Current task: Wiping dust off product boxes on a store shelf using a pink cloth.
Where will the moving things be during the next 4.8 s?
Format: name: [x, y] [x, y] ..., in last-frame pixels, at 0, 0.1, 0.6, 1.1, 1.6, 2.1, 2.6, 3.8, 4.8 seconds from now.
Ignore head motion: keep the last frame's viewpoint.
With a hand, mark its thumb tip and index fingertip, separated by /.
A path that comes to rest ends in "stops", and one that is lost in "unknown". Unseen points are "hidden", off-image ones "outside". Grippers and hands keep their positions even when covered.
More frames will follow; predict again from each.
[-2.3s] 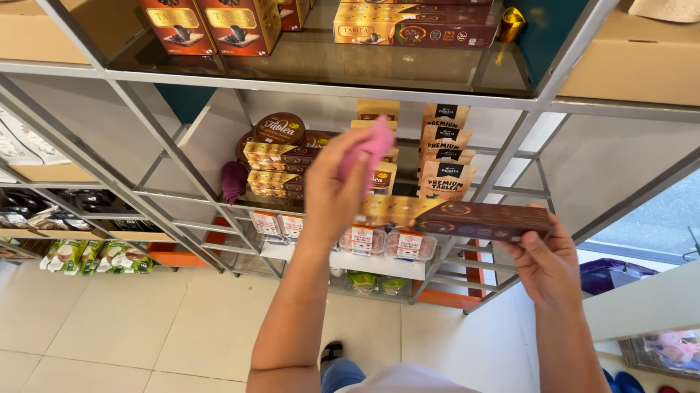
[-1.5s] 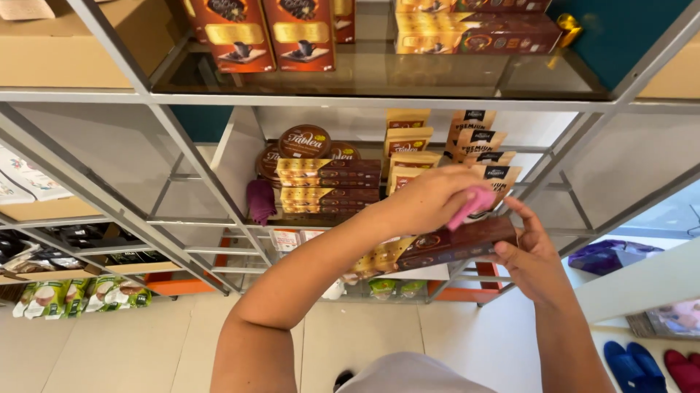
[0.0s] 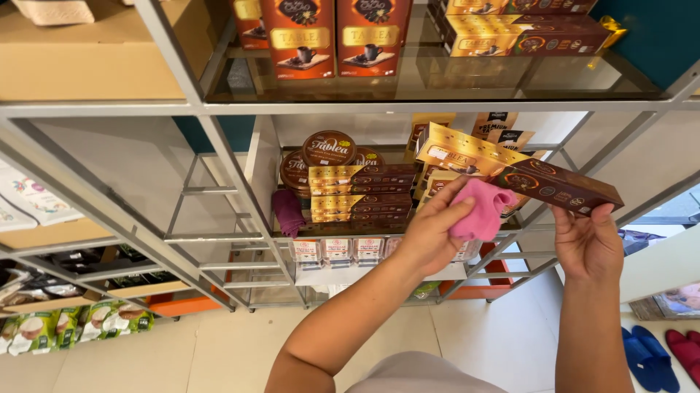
pink cloth: [479, 210] [476, 207] [462, 86] [465, 40] [462, 49] [464, 45] [462, 49] [461, 42] [376, 234]
long gold and brown Tablea box: [514, 171] [530, 164] [599, 28] outside [554, 2] [550, 0] [546, 0] [546, 0] hidden
left hand: [466, 200]/[474, 176] [459, 199]/[474, 176] [461, 68]/[462, 22] [467, 23]/[467, 6] [463, 34]/[455, 12] [471, 30]/[469, 8] [468, 38]/[460, 7] [461, 29]/outside [392, 238]/[373, 210]
right hand: [613, 206]/[592, 188] [631, 204]/[613, 190] outside outside outside [607, 7]/outside [612, 11]/outside [618, 12]/outside [391, 230]/[388, 223]

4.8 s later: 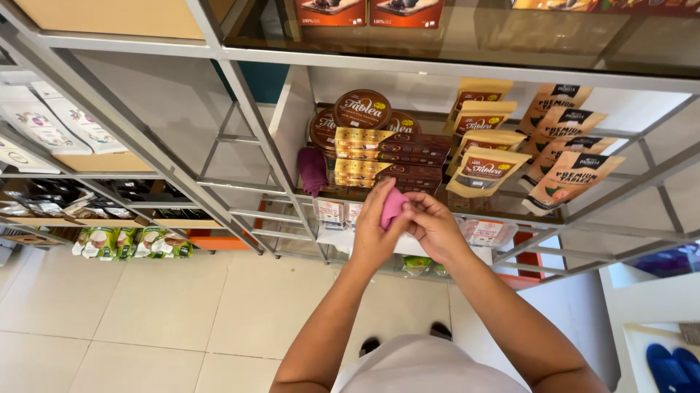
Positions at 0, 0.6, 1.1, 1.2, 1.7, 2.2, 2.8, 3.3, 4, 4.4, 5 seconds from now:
pink cloth: [394, 206] [333, 166] [338, 158] [339, 158] [335, 160] [357, 185] [456, 182] [588, 210] outside [694, 244] [489, 172]
long gold and brown Tablea box: [392, 139] [392, 139] [391, 136] [391, 137] [389, 147] [426, 169] [509, 197] [524, 197] [546, 205] [521, 183] [524, 182]
left hand: [408, 214]/[392, 181] [342, 168]/[338, 154] [333, 142]/[327, 132] [334, 142]/[328, 131] [328, 151]/[323, 139] [348, 175]/[347, 158] [455, 195]/[456, 173] [581, 226]/[591, 196] [687, 243]/outside [655, 256]/[694, 238] [488, 177]/[479, 155]
right hand: [412, 205]/[410, 197] [429, 169]/[445, 150] [424, 170]/[445, 145] [424, 171]/[444, 146] [435, 155]/[445, 157] [490, 185]/[493, 167] [606, 229]/[611, 213] [639, 239]/[652, 224] [681, 251]/[692, 233] [681, 225]/[657, 219] [667, 216]/[621, 209]

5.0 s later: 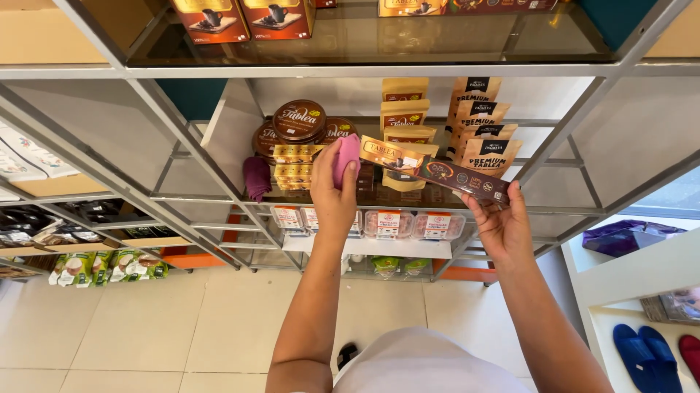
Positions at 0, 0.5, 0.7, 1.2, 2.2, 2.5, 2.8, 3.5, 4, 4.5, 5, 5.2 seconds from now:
pink cloth: [348, 157] [369, 154] [428, 173] [464, 206] [327, 151] [342, 160] [440, 189] [325, 148] [394, 156] [461, 149] [354, 186] [336, 169]
long gold and brown Tablea box: [432, 170] [423, 166] [418, 164] [419, 165] [411, 175] [415, 175] [411, 172] [414, 181] [414, 197] [432, 203] [436, 184] [422, 180]
left hand: [349, 162]/[336, 143] [373, 172]/[368, 158] [421, 193]/[426, 183] [448, 222]/[459, 216] [312, 151]/[321, 129] [354, 173]/[335, 155] [437, 213]/[444, 195] [321, 161]/[316, 139] [387, 176]/[391, 152] [433, 165]/[453, 149] [341, 172]/[354, 164] [330, 172]/[334, 157]
right hand: [520, 184]/[490, 183] [492, 189]/[470, 189] [490, 187]/[467, 192] [486, 189]/[463, 193] [487, 190]/[470, 186] [479, 196]/[464, 202] [475, 197]/[459, 205] [476, 201]/[466, 203] [463, 200]/[464, 187] [479, 209]/[486, 191] [507, 195]/[511, 172] [496, 194]/[500, 160]

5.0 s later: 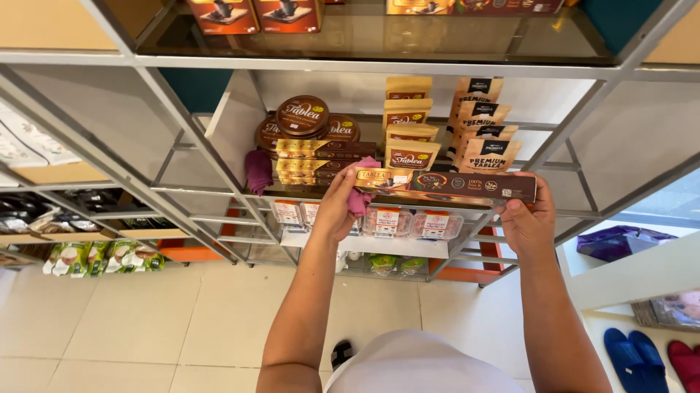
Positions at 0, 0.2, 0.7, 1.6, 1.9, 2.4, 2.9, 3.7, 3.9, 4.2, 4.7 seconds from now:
pink cloth: [362, 183] [345, 166] [364, 153] [435, 157] [402, 182] [396, 118] outside [385, 10] [386, 12] [388, 15] [393, 13]
long gold and brown Tablea box: [444, 184] [431, 180] [451, 180] [530, 180] [528, 166] [540, 63] outside outside outside outside outside
left hand: [349, 169]/[362, 162] [339, 169]/[343, 154] [368, 169]/[359, 144] [442, 173]/[429, 145] [387, 168]/[396, 173] [416, 89]/[407, 67] outside outside outside outside outside
right hand: [516, 197]/[520, 175] [505, 196]/[510, 162] [527, 191]/[530, 166] [615, 191]/[619, 168] [626, 175]/[630, 153] [673, 76]/[696, 37] outside outside outside outside outside

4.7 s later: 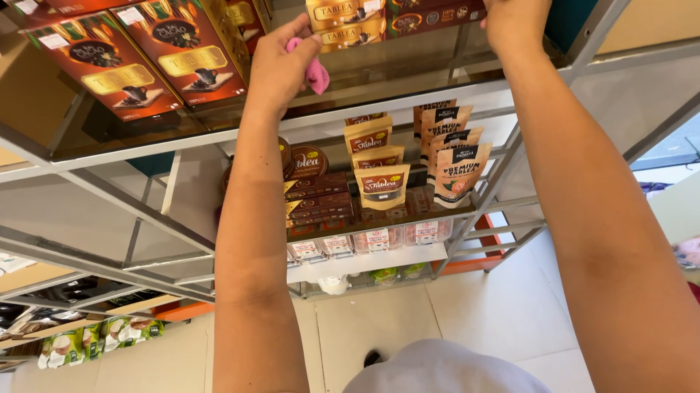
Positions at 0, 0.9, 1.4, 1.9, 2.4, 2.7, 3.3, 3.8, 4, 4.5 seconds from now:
pink cloth: [313, 69] [311, 62] [325, 196] [403, 235] [268, 229] [232, 223] [234, 205] [224, 205] [220, 208] [216, 215]
long gold and brown Tablea box: [308, 186] [308, 186] [308, 186] [308, 186] [308, 186] [308, 186] [293, 197] [287, 196] [283, 200] [289, 217]
left hand: [318, 39]/[319, 17] [310, 31]/[299, 9] [277, 190]/[295, 163] [413, 245]/[388, 220] [267, 225]/[269, 217] [217, 213]/[231, 206] [239, 206]/[237, 200] [230, 209]/[225, 201] [226, 212]/[221, 204] [218, 216]/[215, 204]
right hand: outside outside [533, 40]/[537, 22] [412, 239]/[400, 222] [356, 211]/[353, 197] [338, 199]/[347, 186] [337, 192]/[339, 186] [333, 195]/[341, 185] [328, 194]/[337, 191] [330, 233]/[333, 205]

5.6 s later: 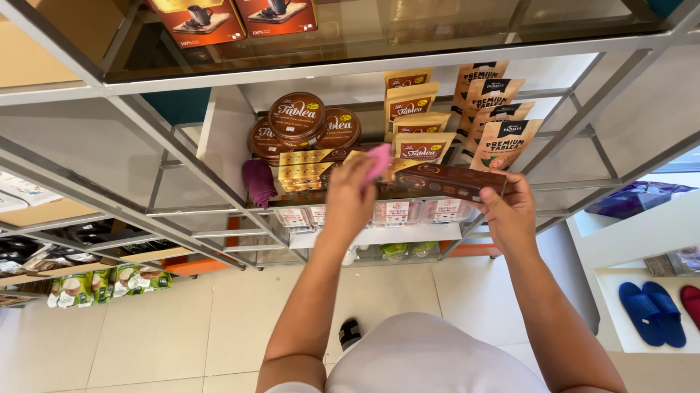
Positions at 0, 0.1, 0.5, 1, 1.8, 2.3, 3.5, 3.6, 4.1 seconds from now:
pink cloth: [377, 162] [362, 156] [454, 180] [382, 139] [438, 158] [401, 150] [367, 144] [394, 147] [472, 174]
long gold and brown Tablea box: [424, 175] [431, 176] [419, 159] [434, 164] [432, 167] [434, 177] [433, 160] [436, 157] [463, 172]
left hand: [372, 186]/[380, 160] [361, 179]/[362, 153] [435, 205]/[447, 181] [377, 165]/[378, 137] [422, 182]/[434, 155] [383, 170]/[394, 146] [376, 163]/[365, 138] [401, 172]/[398, 145] [470, 189]/[494, 169]
right hand: [487, 189]/[494, 177] [500, 180]/[501, 177] [496, 176]/[477, 173] [510, 178]/[488, 178] [486, 181]/[492, 175] [491, 182]/[498, 170] [509, 180]/[491, 178] [512, 180]/[492, 181] [544, 186]/[525, 187]

